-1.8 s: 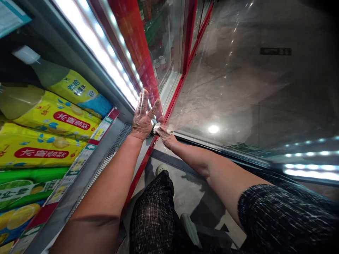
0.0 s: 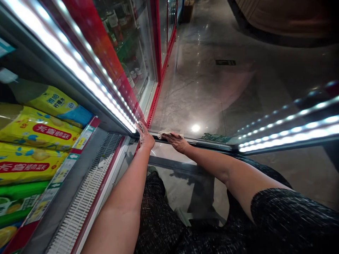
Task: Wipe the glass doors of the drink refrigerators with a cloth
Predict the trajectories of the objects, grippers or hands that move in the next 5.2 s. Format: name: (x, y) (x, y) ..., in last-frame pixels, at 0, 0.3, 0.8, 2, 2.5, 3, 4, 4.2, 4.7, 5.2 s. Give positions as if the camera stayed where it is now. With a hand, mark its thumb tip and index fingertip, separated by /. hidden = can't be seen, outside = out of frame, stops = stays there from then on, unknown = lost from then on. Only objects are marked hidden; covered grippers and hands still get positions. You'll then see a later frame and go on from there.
beige cleaning cloth: (171, 135) (178, 135) (185, 137) (206, 138) (215, 140) (233, 141) (296, 139) (273, 146) (247, 141) (232, 138)
left hand: (151, 136)/(139, 123) (160, 138)/(146, 125) (166, 141)/(153, 127) (177, 143)/(167, 128) (182, 144)/(174, 129) (182, 145)/(179, 129) (185, 145)/(188, 129) (185, 145)/(187, 130) (184, 143)/(185, 128) (182, 143)/(184, 129)
right hand: (172, 141)/(161, 137) (180, 143)/(169, 138) (188, 144)/(179, 138) (208, 148)/(197, 141) (216, 150)/(206, 143) (232, 150)/(223, 143) (280, 152)/(264, 146) (266, 152)/(254, 149) (243, 147)/(233, 142) (229, 148)/(221, 140)

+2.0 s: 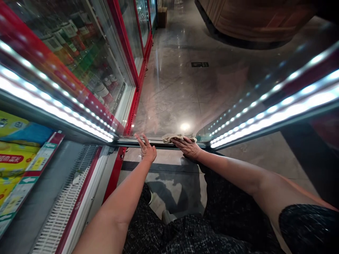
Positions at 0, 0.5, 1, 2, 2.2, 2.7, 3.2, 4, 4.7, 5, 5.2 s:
beige cleaning cloth: (179, 138) (188, 139) (201, 139) (244, 133) (230, 140) (211, 137) (199, 137) (188, 132) (171, 136) (164, 129) (159, 135)
left hand: (154, 147)/(142, 134) (158, 147)/(149, 134) (159, 148)/(153, 134) (161, 147)/(159, 133) (160, 148)/(159, 134) (159, 146)/(157, 132) (157, 146)/(157, 132) (155, 145)/(155, 131) (147, 144)/(148, 130) (144, 143)/(143, 129) (141, 143)/(141, 130)
right hand: (183, 147)/(171, 142) (190, 148)/(180, 143) (202, 147)/(192, 142) (234, 145)/(223, 141) (226, 146)/(218, 144) (208, 144)/(201, 140) (198, 145)/(191, 140) (184, 139)/(176, 135) (169, 142)/(162, 137) (162, 139)/(154, 132) (159, 142)/(152, 136)

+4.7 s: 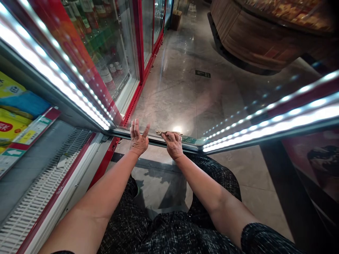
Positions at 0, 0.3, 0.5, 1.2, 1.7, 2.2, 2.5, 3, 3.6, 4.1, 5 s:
beige cleaning cloth: (169, 133) (165, 126) (159, 131) (149, 120) (140, 120) (133, 121) (130, 122) (124, 120) (112, 116) (106, 109) (129, 119)
left hand: (145, 137)/(149, 124) (142, 136)/(144, 122) (140, 136)/(142, 122) (129, 131)/(119, 115) (124, 128)/(120, 116) (116, 124)/(113, 112) (113, 125)/(113, 113) (113, 123)/(113, 113) (100, 121)/(95, 111) (95, 116)/(87, 103) (106, 120)/(99, 105)
right hand: (166, 139)/(161, 134) (161, 135)/(156, 126) (158, 138)/(151, 130) (146, 130)/(140, 121) (138, 130)/(130, 121) (130, 129)/(124, 121) (127, 130)/(120, 123) (117, 129)/(113, 122) (106, 127)/(102, 123) (101, 121)/(92, 115) (125, 129)/(114, 121)

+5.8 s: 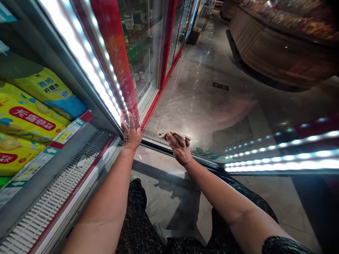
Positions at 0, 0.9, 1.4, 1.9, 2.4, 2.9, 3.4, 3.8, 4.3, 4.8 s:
beige cleaning cloth: (175, 136) (198, 144) (209, 149) (221, 152) (230, 155) (261, 160) (270, 163) (293, 153) (259, 155) (232, 151)
left hand: (139, 129)/(131, 113) (150, 131)/(137, 113) (157, 128)/(135, 113) (161, 128)/(135, 112) (173, 130)/(146, 116) (179, 141)/(158, 121) (175, 142)/(158, 121) (173, 143)/(169, 123) stops
right hand: (172, 145)/(166, 136) (194, 151)/(188, 144) (206, 156)/(198, 149) (219, 158)/(211, 153) (230, 160)/(222, 155) (253, 162)/(248, 159) (260, 165)/(255, 161) (292, 164)/(283, 155) (232, 159)/(258, 153) (216, 159)/(224, 148)

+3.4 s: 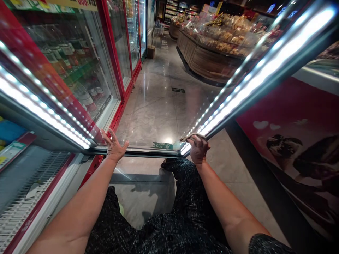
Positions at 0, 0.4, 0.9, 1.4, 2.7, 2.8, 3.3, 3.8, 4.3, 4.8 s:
beige cleaning cloth: (194, 138) (196, 127) (184, 134) (174, 137) (155, 136) (154, 135) (146, 133) (138, 131) (132, 130) (124, 129)
left hand: (129, 142)/(109, 128) (128, 142)/(118, 127) (129, 144)/(120, 127) (127, 144)/(120, 128) (121, 141)/(116, 125) (120, 141)/(116, 125) (117, 140)/(112, 125) (113, 139)/(106, 124) (108, 140)/(101, 124) (105, 138)/(97, 123)
right hand: (189, 141)/(187, 139) (197, 134)/(193, 130) (172, 142)/(182, 133) (167, 147)/(169, 137) (154, 145)/(148, 138) (153, 144)/(148, 136) (146, 143)/(139, 136) (138, 142)/(131, 134) (132, 141)/(123, 133) (123, 141)/(114, 131)

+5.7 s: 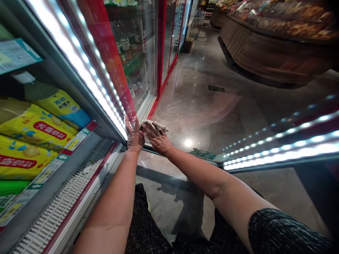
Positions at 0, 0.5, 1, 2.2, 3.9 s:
beige cleaning cloth: (154, 126) (142, 121) (129, 111) (136, 112) (197, 144)
left hand: (141, 131)/(136, 115) (136, 129)/(126, 116) (125, 130)/(113, 116) (134, 120)/(118, 106) (144, 128)/(119, 107)
right hand: (149, 139)/(140, 130) (137, 134)/(128, 125) (124, 125)/(115, 116) (132, 124)/(123, 116) (198, 155)/(189, 143)

